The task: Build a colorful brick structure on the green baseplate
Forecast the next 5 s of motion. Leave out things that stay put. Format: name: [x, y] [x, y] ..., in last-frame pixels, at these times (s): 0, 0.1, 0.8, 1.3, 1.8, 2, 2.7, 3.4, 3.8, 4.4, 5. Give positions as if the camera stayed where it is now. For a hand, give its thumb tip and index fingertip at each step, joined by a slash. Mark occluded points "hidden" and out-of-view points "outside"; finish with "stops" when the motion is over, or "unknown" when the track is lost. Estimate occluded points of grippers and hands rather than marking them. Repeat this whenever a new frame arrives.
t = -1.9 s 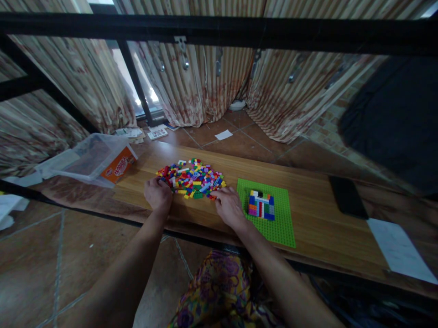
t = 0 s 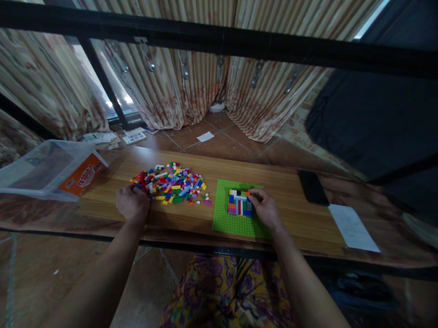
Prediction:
small lilac brick: hidden hidden hidden hidden hidden hidden hidden [202, 193] [258, 194] [250, 194] [248, 194]
right hand: [250, 196]/[248, 193] [250, 195]/[248, 193] [248, 196]/[246, 194] [253, 197]/[253, 192] [249, 195]/[246, 193] [249, 195]/[245, 194] [197, 197]/[193, 199] [204, 195]/[199, 195] [259, 194]/[255, 192] [253, 194]/[248, 192] [250, 193]/[247, 193]

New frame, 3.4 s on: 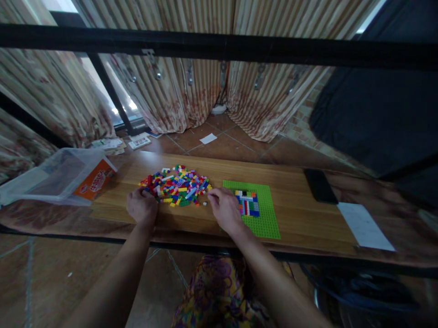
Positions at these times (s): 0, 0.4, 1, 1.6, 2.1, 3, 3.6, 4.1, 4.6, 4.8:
small lilac brick: [209, 194] [263, 194] [255, 195] [254, 194] hidden hidden hidden hidden hidden hidden
long light blue brick: hidden hidden hidden hidden hidden hidden [191, 189] [215, 201] [253, 204] [247, 200]
right hand: [210, 196]/[206, 197] [265, 194]/[261, 192] [259, 195]/[253, 192] [256, 194]/[252, 193] [262, 190]/[258, 189] [197, 198]/[189, 196] [192, 192]/[188, 193] [216, 202]/[213, 200] [259, 206]/[255, 204] [255, 201]/[250, 200]

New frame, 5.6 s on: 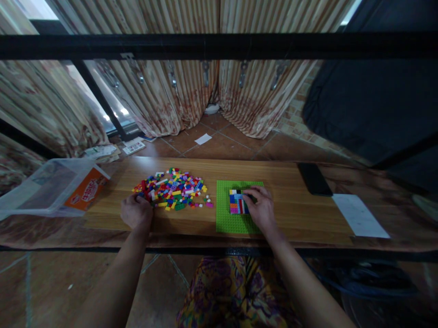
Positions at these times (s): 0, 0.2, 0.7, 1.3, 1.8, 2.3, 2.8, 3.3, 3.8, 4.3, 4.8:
right hand: [244, 195]/[243, 193] [241, 194]/[238, 194] [241, 194]/[240, 195] [239, 193]/[240, 188] [238, 193]/[239, 189] [255, 182]/[250, 183] [247, 187]/[245, 189] [248, 187]/[246, 189] [236, 198]/[230, 192] [231, 199]/[225, 193] [201, 191]/[193, 190]

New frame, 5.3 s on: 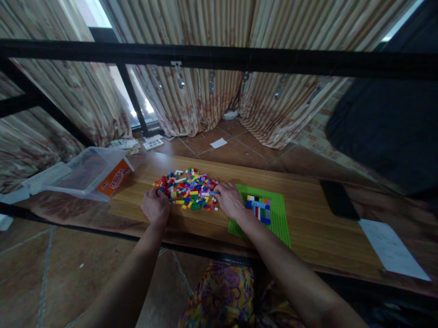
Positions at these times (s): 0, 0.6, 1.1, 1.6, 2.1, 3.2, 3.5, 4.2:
long light blue brick: [213, 193] [258, 211] [257, 203] stops
right hand: [215, 194]/[213, 195] [259, 214]/[259, 210] [263, 205]/[258, 205] [265, 205]/[261, 204] [264, 203]/[264, 203] [282, 201]/[280, 199] [293, 212]/[288, 211] [226, 212]/[221, 209]

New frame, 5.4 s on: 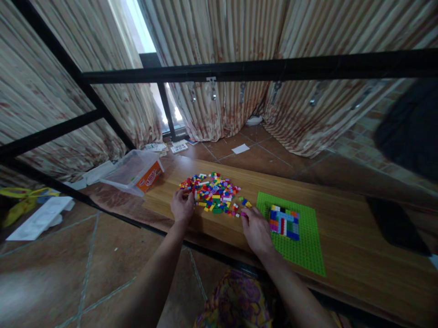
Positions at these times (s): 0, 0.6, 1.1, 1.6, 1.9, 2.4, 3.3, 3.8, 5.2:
long red brick: [187, 191] [187, 192] [259, 239] [285, 217] stops
left hand: [191, 193]/[190, 191] [186, 191]/[187, 192] [253, 241]/[255, 239] [274, 216]/[276, 215] [274, 214]/[276, 214] [275, 214]/[277, 216] [274, 214]/[278, 216] [219, 204]/[220, 202] [267, 227]/[269, 224]
right hand: [244, 214]/[238, 213] [248, 218]/[242, 214] [273, 248]/[266, 236] [297, 224]/[291, 221] [290, 220]/[289, 219] [292, 218]/[291, 218] [291, 216]/[293, 219] [303, 219]/[299, 222] [309, 221]/[302, 225]

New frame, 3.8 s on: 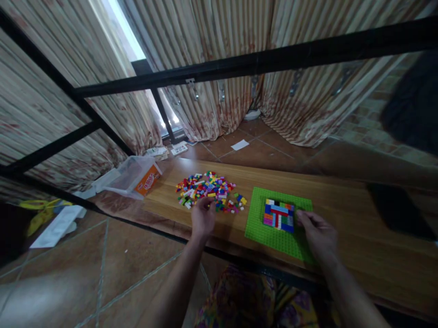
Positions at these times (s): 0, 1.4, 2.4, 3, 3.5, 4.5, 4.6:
long red brick: hidden [261, 219] [278, 212] stops
left hand: [213, 203]/[215, 200] [260, 222]/[263, 219] [266, 213]/[274, 207] [271, 212]/[274, 211] [272, 214]/[275, 211] [268, 217]/[270, 209] [247, 205]/[250, 198]
right hand: [297, 212]/[295, 214] [302, 213]/[296, 217] [289, 218]/[282, 217] [288, 217]/[283, 214] [290, 219]/[281, 216] [288, 224]/[284, 213] [289, 224]/[285, 214]

